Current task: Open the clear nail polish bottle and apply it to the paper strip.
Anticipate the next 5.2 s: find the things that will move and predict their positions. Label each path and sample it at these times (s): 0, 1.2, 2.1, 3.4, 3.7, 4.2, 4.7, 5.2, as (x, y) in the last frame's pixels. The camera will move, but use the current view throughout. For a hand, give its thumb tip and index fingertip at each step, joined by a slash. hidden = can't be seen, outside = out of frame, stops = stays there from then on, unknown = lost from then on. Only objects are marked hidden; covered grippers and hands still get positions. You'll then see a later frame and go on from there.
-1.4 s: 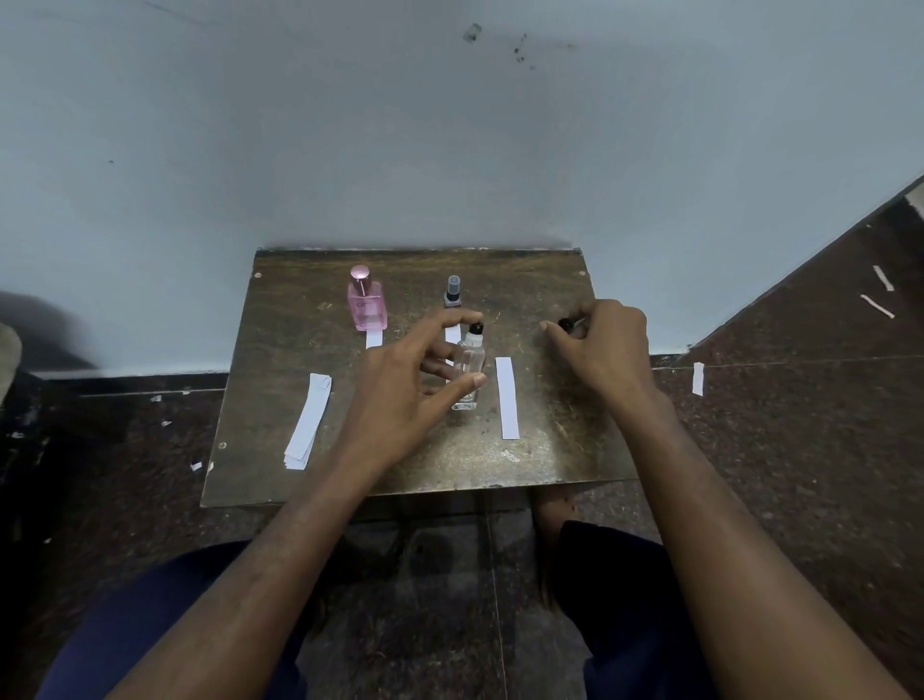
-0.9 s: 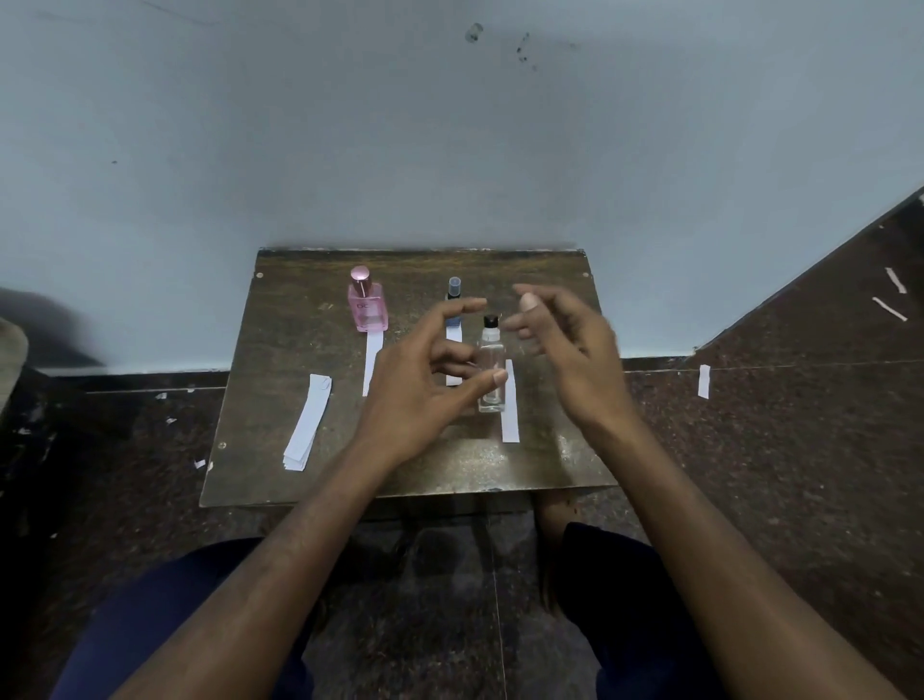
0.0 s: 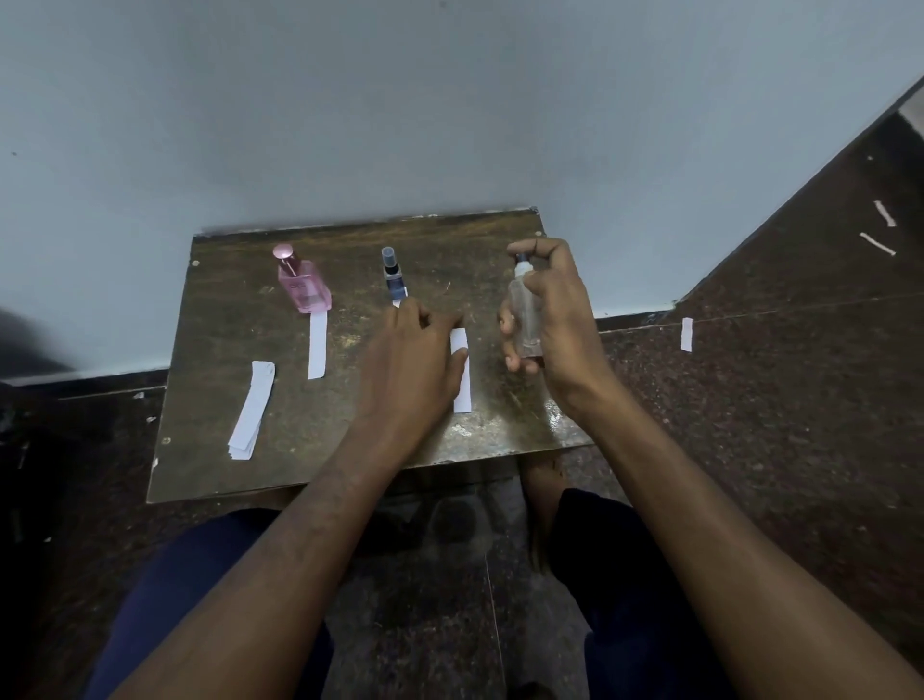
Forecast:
clear glass bottle: (525, 309) outside (501, 690) outside (612, 590) (559, 503) (506, 472) (466, 430)
white paper strip: (461, 369) (283, 611) (290, 656) (278, 663) outside (314, 550) (353, 523) (354, 501)
left hand: (463, 343)/(456, 310) (205, 638)/(193, 609) outside/(172, 655) (196, 696)/(167, 651) outside/(52, 664) (284, 582)/(282, 565) (289, 573)/(306, 535) (353, 490)/(342, 501)
right hand: (530, 281)/(512, 252) outside/(469, 687) (540, 681)/(502, 601) (597, 686)/(570, 616) (633, 579)/(616, 508) (514, 509)/(569, 467) (472, 481)/(513, 459) (445, 444)/(472, 410)

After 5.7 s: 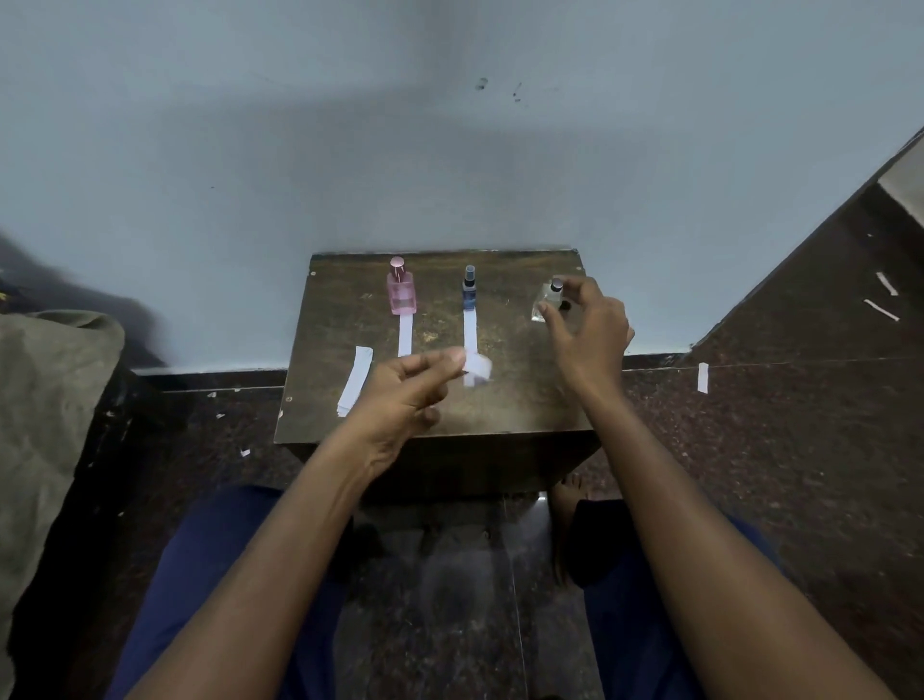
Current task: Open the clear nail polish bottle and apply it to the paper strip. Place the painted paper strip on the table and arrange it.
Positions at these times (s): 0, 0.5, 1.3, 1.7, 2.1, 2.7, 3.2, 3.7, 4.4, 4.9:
clear glass bottle: (549, 302) (535, 281) stops
white paper strip: (475, 367) (505, 365) (472, 394) (476, 413) (429, 442) (418, 478) (305, 435) hidden (389, 489) (483, 462)
left hand: (462, 366)/(463, 366) (466, 357)/(464, 358) (463, 376)/(453, 356) (468, 392)/(450, 356) (357, 385)/(440, 400) (261, 420)/(405, 392) (280, 396)/(422, 381) (280, 389)/(425, 366) (257, 402)/(444, 354) (251, 402)/(434, 350)
right hand: (543, 302)/(556, 281) (535, 280)/(542, 262) (467, 367)/(464, 363) (460, 406)/(461, 398) (427, 420)/(430, 416) (481, 492)/(510, 492) (475, 479)/(447, 449) unknown

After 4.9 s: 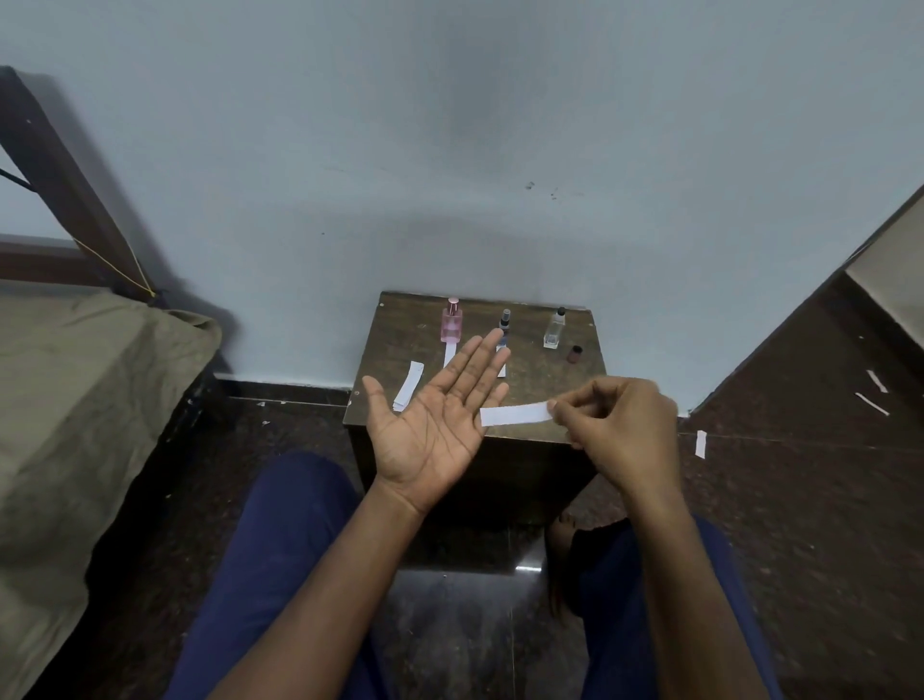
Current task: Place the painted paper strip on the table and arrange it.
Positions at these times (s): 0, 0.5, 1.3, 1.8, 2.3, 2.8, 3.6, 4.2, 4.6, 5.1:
white paper strip: (517, 414) (522, 368) (572, 347) (490, 401) (445, 431) (496, 418) (468, 449) (707, 398) (463, 430) (535, 424)
left hand: (375, 361)/(487, 349) (389, 360)/(495, 356) (387, 359)/(498, 357) (384, 361)/(492, 356) (390, 355)/(499, 356) (380, 361)/(492, 351) (395, 358)/(498, 357) (396, 360)/(500, 357) (398, 358)/(507, 355) (499, 379)/(488, 352)
right hand: (549, 404)/(554, 408) (549, 379)/(569, 386) (595, 370)/(617, 369) unknown

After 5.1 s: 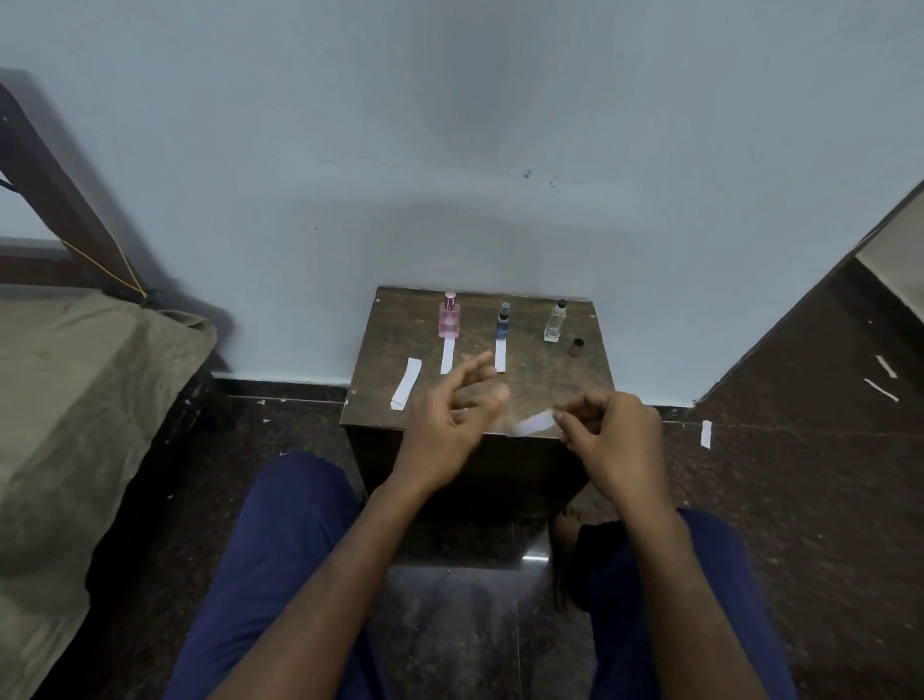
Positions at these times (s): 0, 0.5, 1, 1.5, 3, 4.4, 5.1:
white paper strip: (534, 423) (516, 447) (506, 411) (520, 416) (506, 410) (517, 397) (424, 366)
left hand: (496, 378)/(485, 349) (523, 419)/(524, 409) (487, 390)/(485, 387) (489, 414)/(485, 412) (489, 407)/(490, 407) (486, 376)/(480, 379) (485, 382)/(480, 389)
right hand: (556, 414)/(553, 408) (524, 417)/(540, 388) (532, 423)/(528, 416) (553, 409)/(552, 406) (528, 347)/(469, 371) (603, 332)/(496, 327) (629, 332)/(558, 336)

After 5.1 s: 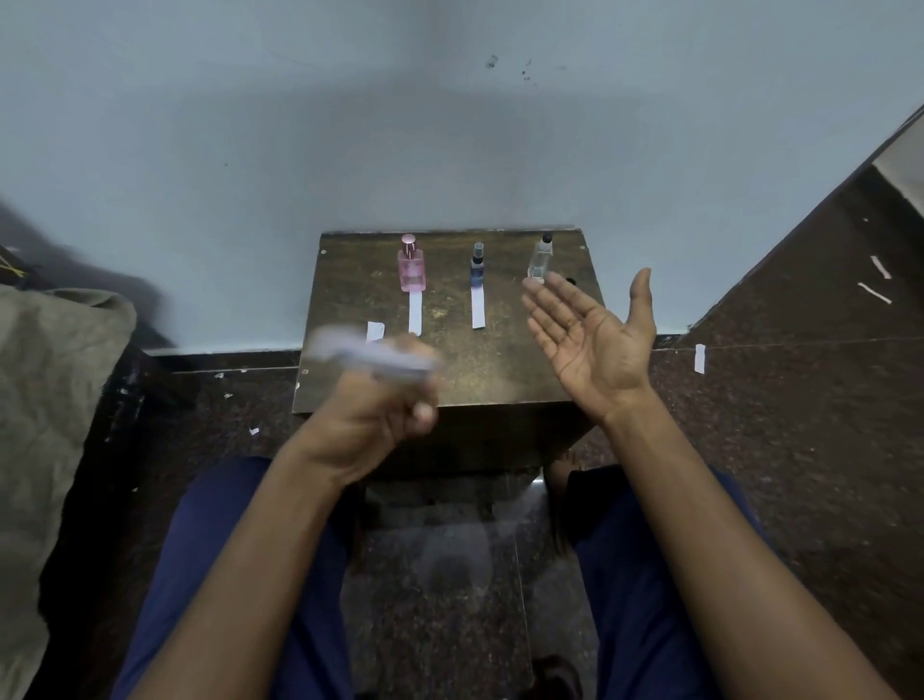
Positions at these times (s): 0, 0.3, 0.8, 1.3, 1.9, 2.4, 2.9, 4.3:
white paper strip: (372, 355) (464, 347) (385, 382) (454, 385) (525, 388) (552, 384) (493, 359) (537, 328)
left hand: (459, 370)/(453, 377) (463, 357)/(457, 363) (444, 353)/(441, 354) (460, 364)/(442, 364) (503, 370)/(495, 372) (509, 359)/(497, 363) (456, 340)/(445, 345) (530, 294)/(521, 290)
right hand: (640, 272)/(548, 282) (618, 272)/(539, 286) (594, 276)/(522, 292) (569, 282)/(515, 296) (569, 286)/(503, 301) (553, 288)/(443, 324) (589, 285)/(473, 318) (568, 284)/(574, 275)

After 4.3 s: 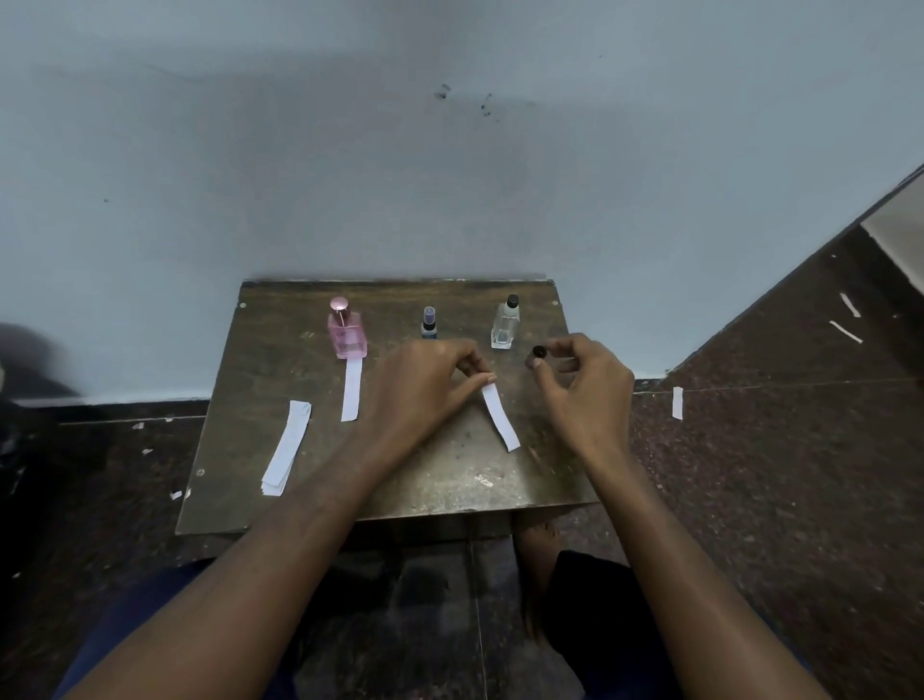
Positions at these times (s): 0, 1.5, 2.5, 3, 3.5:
metallic pink bottle cap: (536, 357) (511, 292) (536, 295) (536, 297) (508, 311)
white paper strip: (500, 416) (486, 401) (494, 391) (495, 374) (495, 379)
left hand: (491, 372)/(481, 366) (486, 376)/(482, 356) (494, 379)/(488, 345) (494, 362)/(483, 335) (491, 365)/(479, 344)
right hand: (538, 359)/(545, 347) (514, 295)/(520, 285) (515, 319)/(540, 282) (513, 320)/(543, 280) (491, 335)/(514, 289)

